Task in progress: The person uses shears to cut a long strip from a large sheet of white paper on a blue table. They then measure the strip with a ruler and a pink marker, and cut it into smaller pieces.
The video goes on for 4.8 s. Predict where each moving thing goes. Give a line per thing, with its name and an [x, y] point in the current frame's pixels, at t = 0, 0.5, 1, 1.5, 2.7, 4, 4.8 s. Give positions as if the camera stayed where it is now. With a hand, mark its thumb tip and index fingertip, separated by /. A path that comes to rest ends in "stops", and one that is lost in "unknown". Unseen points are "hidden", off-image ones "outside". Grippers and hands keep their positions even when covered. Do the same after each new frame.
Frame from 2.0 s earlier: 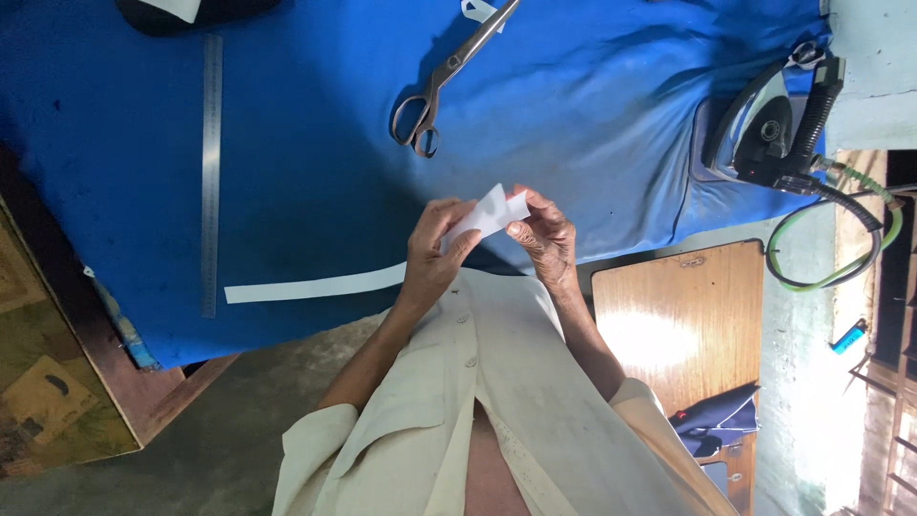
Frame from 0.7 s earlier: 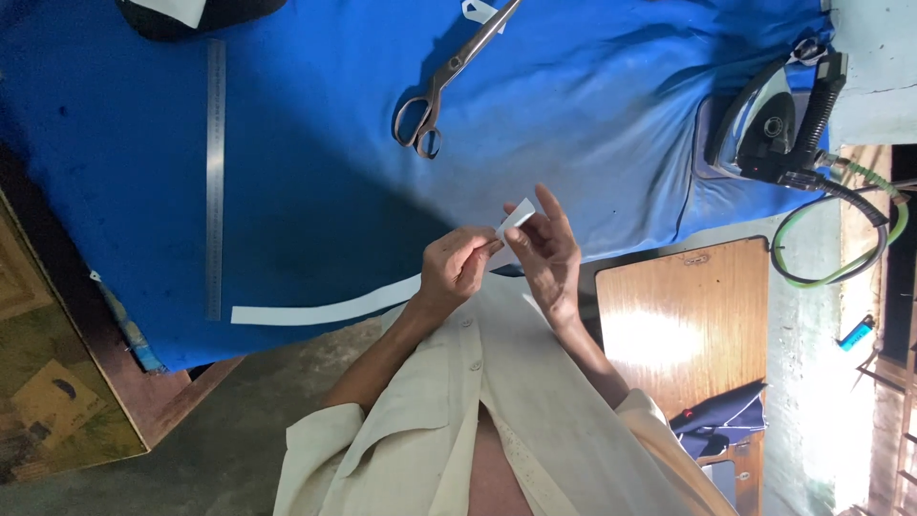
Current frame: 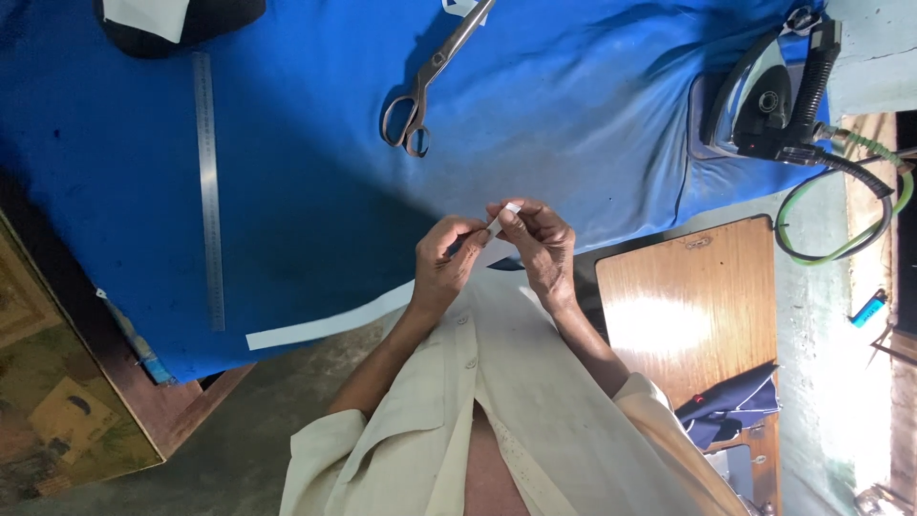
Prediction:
large metal tailor's shears: [428, 75] [428, 75] [428, 75] [428, 75] [425, 70] [435, 225] [454, 217]
long white paper strip: [380, 307] [378, 302] [382, 309] [388, 319] [417, 282] [458, 256] [469, 249]
left hand: [486, 229]/[488, 228] [485, 228]/[487, 230] [490, 226]/[491, 226] [490, 228]/[493, 236] [405, 130]/[405, 119] [428, 284]/[418, 295] [448, 277]/[442, 277]
right hand: [503, 212]/[502, 202] [530, 207]/[508, 197] [512, 216]/[508, 211] [508, 226]/[503, 221] [500, 208]/[495, 204] [489, 190]/[481, 184] [486, 196]/[478, 190]

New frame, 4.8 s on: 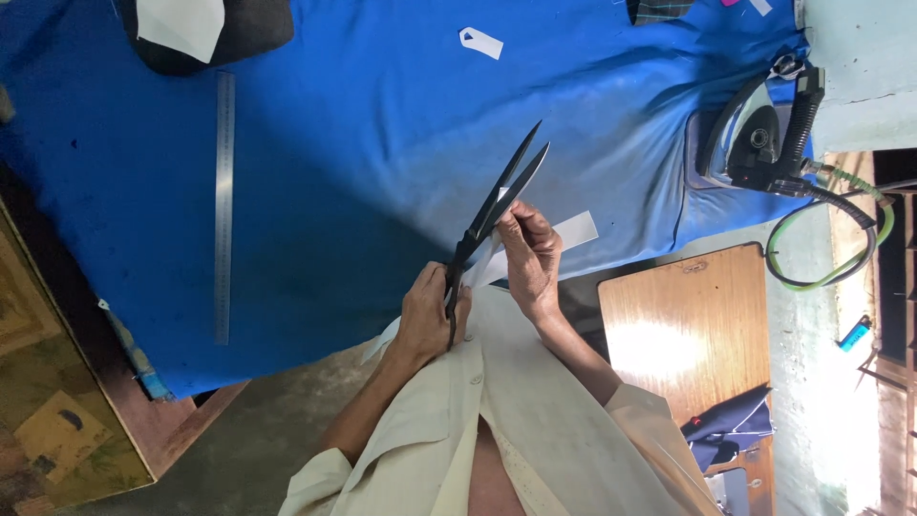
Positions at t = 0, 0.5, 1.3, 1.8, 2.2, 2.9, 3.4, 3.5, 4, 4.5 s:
left hand: [466, 291]/[459, 291] [465, 287]/[460, 288] [455, 285]/[453, 286] [454, 279]/[454, 281] [451, 282]/[451, 284] stops

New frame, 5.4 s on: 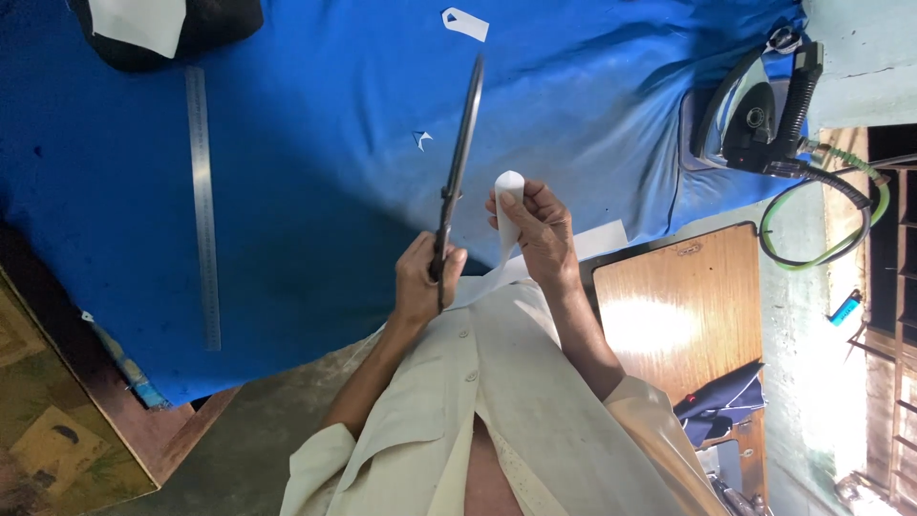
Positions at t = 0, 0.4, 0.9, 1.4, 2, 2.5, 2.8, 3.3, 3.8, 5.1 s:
large metal tailor's shears: [453, 191] [487, 157] [469, 145] [428, 256] [434, 259] [437, 261] [436, 261] [436, 256] [437, 253] [308, 193]
long white paper strip: [504, 258] [497, 230] [493, 237] [496, 215] [491, 224] [497, 228] [494, 225] [490, 225] [484, 225] [448, 248]
left hand: [463, 249]/[455, 260] [495, 225]/[482, 239] [472, 218]/[463, 233] [421, 300]/[409, 313] [422, 311]/[414, 322] [424, 310]/[416, 325] [425, 310]/[416, 326] [426, 305]/[420, 318] [429, 300]/[421, 317] [331, 239]/[310, 245]
right hand: [503, 195]/[507, 182] [588, 213]/[610, 178] [515, 209]/[525, 204] [536, 182]/[577, 149] [510, 202]/[540, 165] [513, 205]/[546, 167] [511, 203]/[542, 165] [500, 209]/[529, 171] [493, 213]/[519, 174] [494, 202]/[533, 158]

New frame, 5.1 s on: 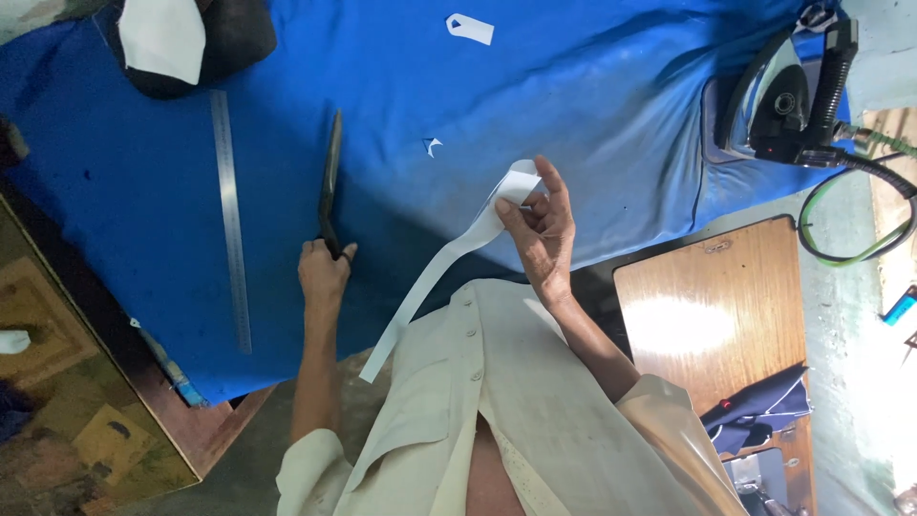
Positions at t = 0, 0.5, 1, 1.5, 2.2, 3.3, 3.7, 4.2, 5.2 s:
large metal tailor's shears: [328, 201] [330, 200] [330, 200] [330, 200] [330, 200] [330, 200] [330, 200] [322, 153] [252, 127]
long white paper strip: [451, 254] [477, 218] [487, 258] [453, 247] [382, 288] [341, 293] [325, 292] stops
long clear ruler: [231, 221] [231, 221] [231, 221] [231, 221] [231, 221] [198, 224] [522, 228] [558, 289] [693, 264]
left hand: [350, 245]/[331, 251] [436, 223]/[441, 223] [416, 321]/[400, 285] [349, 295]/[363, 272] [193, 345]/[187, 313] [162, 325]/[170, 325] [352, 307]/[345, 286] [315, 181]/[299, 156] outside
right hand: [500, 206]/[538, 160] [472, 231]/[502, 183] [565, 194]/[515, 211] [566, 205]/[534, 192] [515, 247]/[535, 231] [402, 309]/[402, 285] [432, 284]/[438, 278] [505, 290]/[527, 285] [595, 274]/[603, 278]

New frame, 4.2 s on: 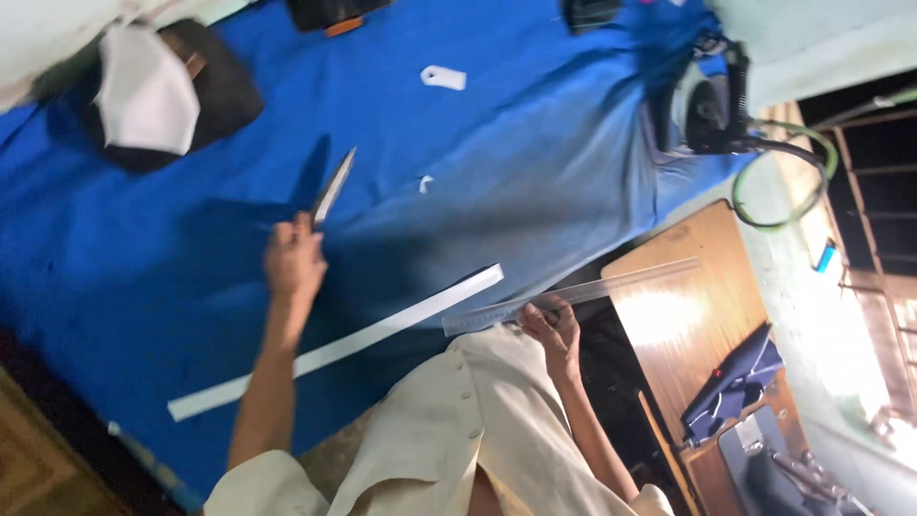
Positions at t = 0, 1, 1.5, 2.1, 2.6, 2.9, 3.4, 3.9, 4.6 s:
large metal tailor's shears: [321, 212] [249, 196] stops
long clear ruler: [573, 295] [680, 248] [660, 194] [643, 194] [648, 217] [642, 226] [651, 242] [670, 262] [647, 243]
pink marking chalk: outside outside outside outside outside outside outside outside [540, 100]
dark checked fabric scrap: [590, 13] [590, 13] [590, 13] [581, 8] outside outside outside outside hidden
left hand: [319, 239]/[303, 217] [577, 47]/[581, 25] outside outside unknown
right hand: [527, 306]/[542, 299] [598, 277]/[605, 279] [572, 255]/[580, 253] [580, 225]/[581, 231] [586, 242]/[590, 248] [586, 251]/[586, 258] [596, 263]/[589, 270] [608, 277]/[607, 283] [596, 263]/[597, 281]

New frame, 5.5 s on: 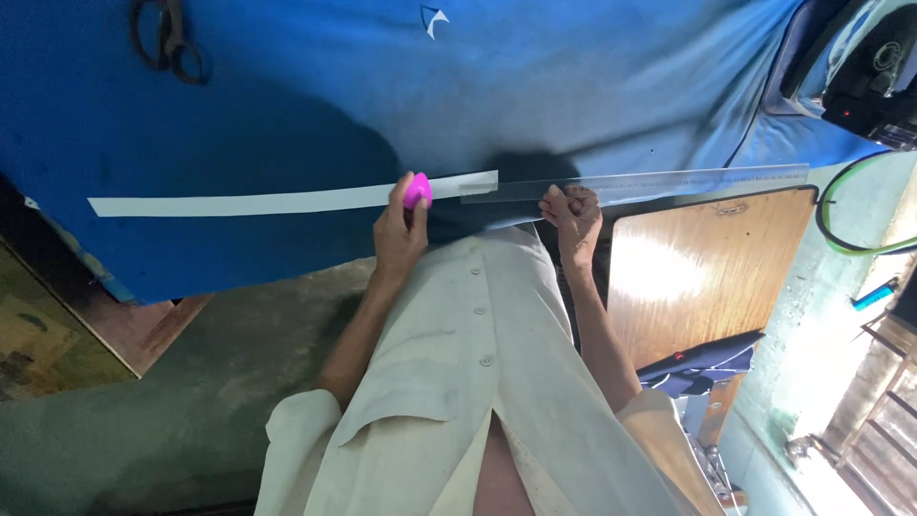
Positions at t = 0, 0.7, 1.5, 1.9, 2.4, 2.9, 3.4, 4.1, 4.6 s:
long clear ruler: [635, 185] [629, 177] [635, 176] [636, 175] [637, 176] [639, 182] [505, 210] [364, 206] [348, 207]
pink marking chalk: [417, 191] [444, 198] [451, 191] [454, 190] [455, 189] [429, 198] [249, 182] [141, 218] [135, 211]
left hand: [426, 202]/[411, 174] [450, 212]/[442, 184] [455, 206]/[448, 180] [458, 204]/[453, 178] [459, 204]/[454, 179] [431, 206]/[428, 183] [245, 189]/[246, 183] [128, 223]/[134, 226] [122, 215]/[127, 217]
right hand: [553, 187]/[565, 188] [552, 180]/[565, 181] [555, 180]/[566, 183] [555, 180]/[566, 184] [554, 180]/[566, 184] [555, 185]/[566, 188] [442, 217]/[453, 216] [305, 209]/[308, 214] [295, 209]/[298, 216]

